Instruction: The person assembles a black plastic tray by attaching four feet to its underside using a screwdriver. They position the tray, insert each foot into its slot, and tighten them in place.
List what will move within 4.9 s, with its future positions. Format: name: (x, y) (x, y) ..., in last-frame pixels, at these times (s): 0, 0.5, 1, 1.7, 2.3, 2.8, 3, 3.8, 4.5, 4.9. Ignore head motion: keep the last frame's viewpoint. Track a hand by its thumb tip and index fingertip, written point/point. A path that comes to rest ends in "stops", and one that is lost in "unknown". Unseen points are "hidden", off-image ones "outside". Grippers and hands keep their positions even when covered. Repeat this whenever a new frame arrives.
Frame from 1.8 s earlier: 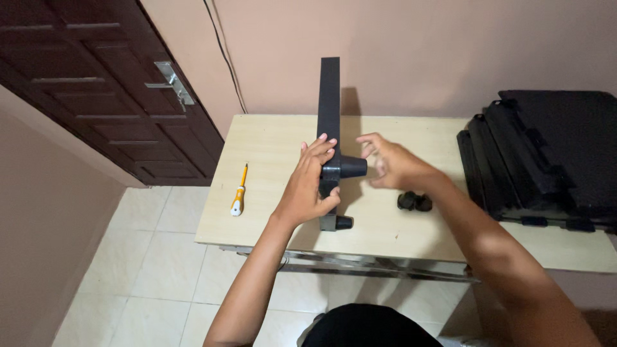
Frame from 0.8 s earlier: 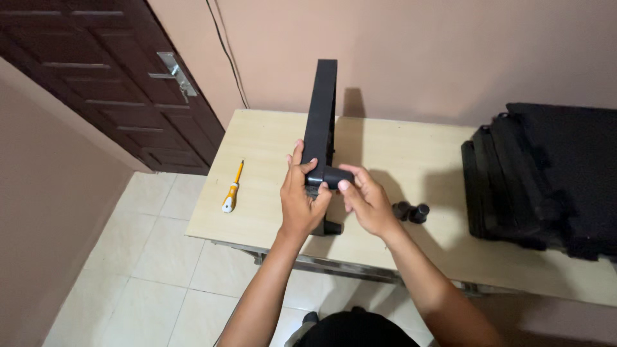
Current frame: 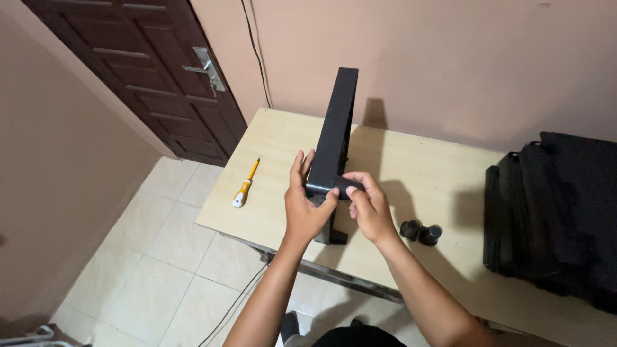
black plastic tray: (333, 145) (328, 149) (324, 149) (328, 155) (332, 153) (329, 157) (328, 155) (319, 159) (332, 154) (325, 155)
black plastic foot: (348, 188) (336, 190) (334, 192) (339, 193) (340, 187) (340, 189) (338, 193) (333, 227) (331, 242) (332, 240)
left hand: (334, 191)/(300, 152) (332, 189)/(309, 151) (320, 185)/(308, 150) (313, 131)/(310, 118) (352, 85)/(331, 80) (361, 80)/(342, 77) (363, 72)/(343, 71) (327, 118)/(304, 100) (323, 211)/(303, 185) (322, 217)/(301, 188)
right hand: (351, 187)/(345, 179) (346, 176)/(348, 191) (356, 179)/(341, 186) (366, 179)/(354, 191) (359, 177)/(352, 192) (359, 182)/(346, 201) (356, 186)/(347, 204) (341, 229)/(340, 224) (331, 251)/(339, 236) (340, 252)/(344, 237)

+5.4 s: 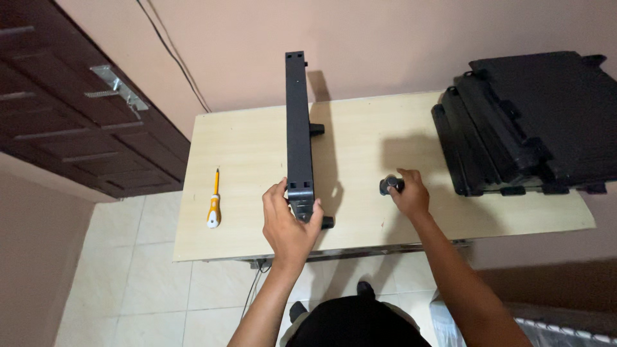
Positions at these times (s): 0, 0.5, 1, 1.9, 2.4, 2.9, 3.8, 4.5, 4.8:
black plastic foot: (389, 185) (382, 179) (350, 175) (318, 184) (310, 185) (304, 186) (297, 181) (303, 182) (303, 181)
left hand: (317, 201)/(285, 179) (318, 204)/(282, 180) (322, 207)/(287, 177) (301, 172)/(289, 138) (300, 167)/(285, 138) (326, 196)/(300, 139) (322, 192)/(298, 139) (323, 192)/(307, 144) (323, 192)/(308, 146)
right hand: (390, 190)/(399, 171) (386, 181)/(393, 170) (363, 191)/(372, 172) (344, 187)/(340, 171) (334, 190)/(329, 168) (324, 194)/(318, 171) (320, 198)/(317, 174) (322, 193)/(328, 183) (322, 192)/(327, 183)

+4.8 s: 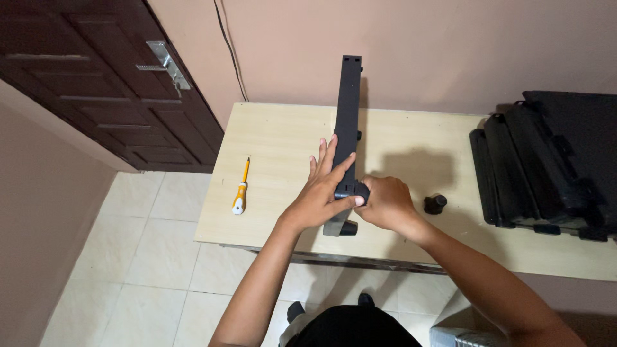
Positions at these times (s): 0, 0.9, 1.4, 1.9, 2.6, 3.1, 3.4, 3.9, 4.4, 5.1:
right hand: (357, 203)/(362, 195) (359, 203)/(362, 196) (361, 206)/(364, 198) (358, 203)/(360, 196) (363, 207)/(361, 198) (366, 209)/(362, 198) (362, 208)/(363, 201) (363, 211)/(362, 199) (364, 215)/(365, 206) (361, 212)/(369, 209)

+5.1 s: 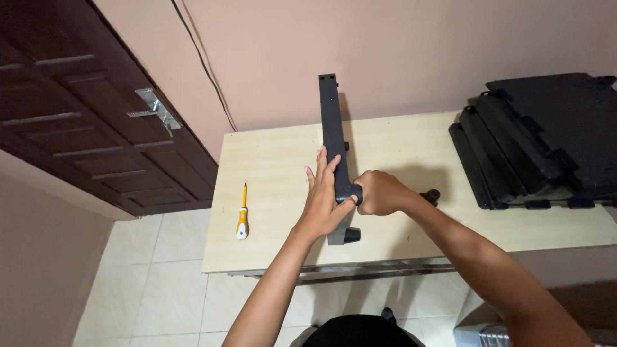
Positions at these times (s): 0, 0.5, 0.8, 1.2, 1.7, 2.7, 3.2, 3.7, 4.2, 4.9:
yellow and white screwdriver: (243, 213) (243, 213) (243, 213) (243, 213) (243, 213) (247, 207) (260, 206) (289, 204) (308, 183) (274, 196)
black plastic foot: (356, 194) (353, 195) (353, 192) (361, 196) (361, 197) (368, 187) stops
left hand: (354, 200)/(337, 156) (351, 199)/(332, 156) (351, 198)/(318, 152) (325, 214)/(289, 183) (359, 206)/(329, 186) (257, 224)/(235, 217) (254, 228)/(250, 218) (275, 215)/(268, 204) (288, 204)/(292, 189) (259, 210)/(255, 200)
right hand: (362, 208)/(369, 203) (361, 209)/(366, 203) (354, 207)/(357, 194) (358, 208)/(356, 180) (353, 206)/(333, 164) (359, 204)/(352, 156) (359, 199)/(355, 178) (359, 191)/(357, 180) stops

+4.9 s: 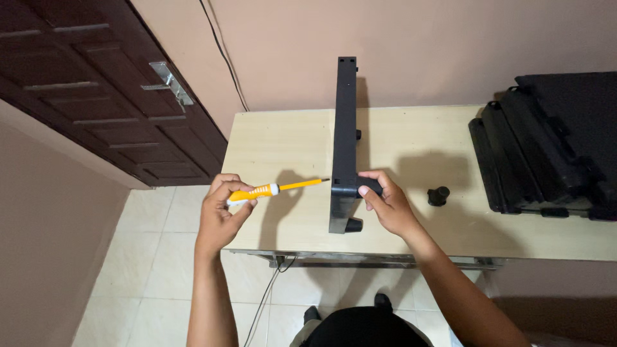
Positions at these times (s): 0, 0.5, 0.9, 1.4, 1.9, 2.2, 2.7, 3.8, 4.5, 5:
black plastic tray: (345, 143) (345, 143) (344, 142) (342, 143) (341, 144) (341, 143) (340, 143) (339, 149) stops
yellow and white screwdriver: (270, 190) (284, 189) (290, 187) (292, 192) (290, 194) (291, 195) (290, 194) (288, 199) (293, 191) (267, 195)
left hand: (254, 201)/(251, 190) (266, 200)/(264, 189) (273, 198)/(271, 186) (283, 200)/(280, 187) (283, 201)/(280, 191) (281, 205)/(277, 192) (282, 201)/(279, 191) (278, 207)/(275, 197) (284, 203)/(283, 197) (261, 207)/(263, 204)
right hand: (361, 190)/(360, 179) (363, 190)/(361, 179) (361, 191)/(359, 179) (359, 192)/(357, 180) (360, 192)/(357, 181) (362, 192)/(358, 179) (358, 192)/(356, 181) (362, 186)/(359, 180) (363, 192)/(358, 182) (400, 191)/(385, 192)

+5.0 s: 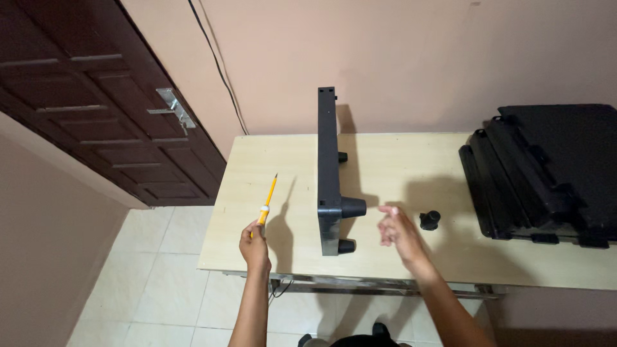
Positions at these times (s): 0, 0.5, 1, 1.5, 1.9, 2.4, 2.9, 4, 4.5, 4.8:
black plastic tray: (329, 169) (329, 169) (329, 169) (329, 169) (329, 169) (343, 177) (342, 175) (349, 156) (339, 163) (340, 161)
yellow and white screwdriver: (264, 211) (254, 225) (254, 224) (256, 222) (257, 228) stops
black plastic foot: (430, 220) (433, 216) (429, 214) (397, 191) (388, 181) (401, 173) (426, 170) (400, 165) (381, 178) (380, 179)
left hand: (258, 223)/(260, 220) (254, 236)/(246, 232) (261, 236)/(243, 227) (267, 233)/(244, 216) (288, 185)/(264, 172) (340, 109)/(319, 119) (339, 93)/(337, 102) (337, 193)/(331, 178) (332, 212)/(328, 197) (341, 211)/(331, 189)
right hand: (392, 210)/(378, 211) (421, 222)/(440, 203) (425, 214)/(441, 207) (408, 192)/(407, 192) (404, 174)/(393, 184) (415, 159)/(402, 176) (438, 153)/(424, 169) (420, 158)/(401, 161) (397, 180)/(388, 175) (387, 188)/(389, 174)

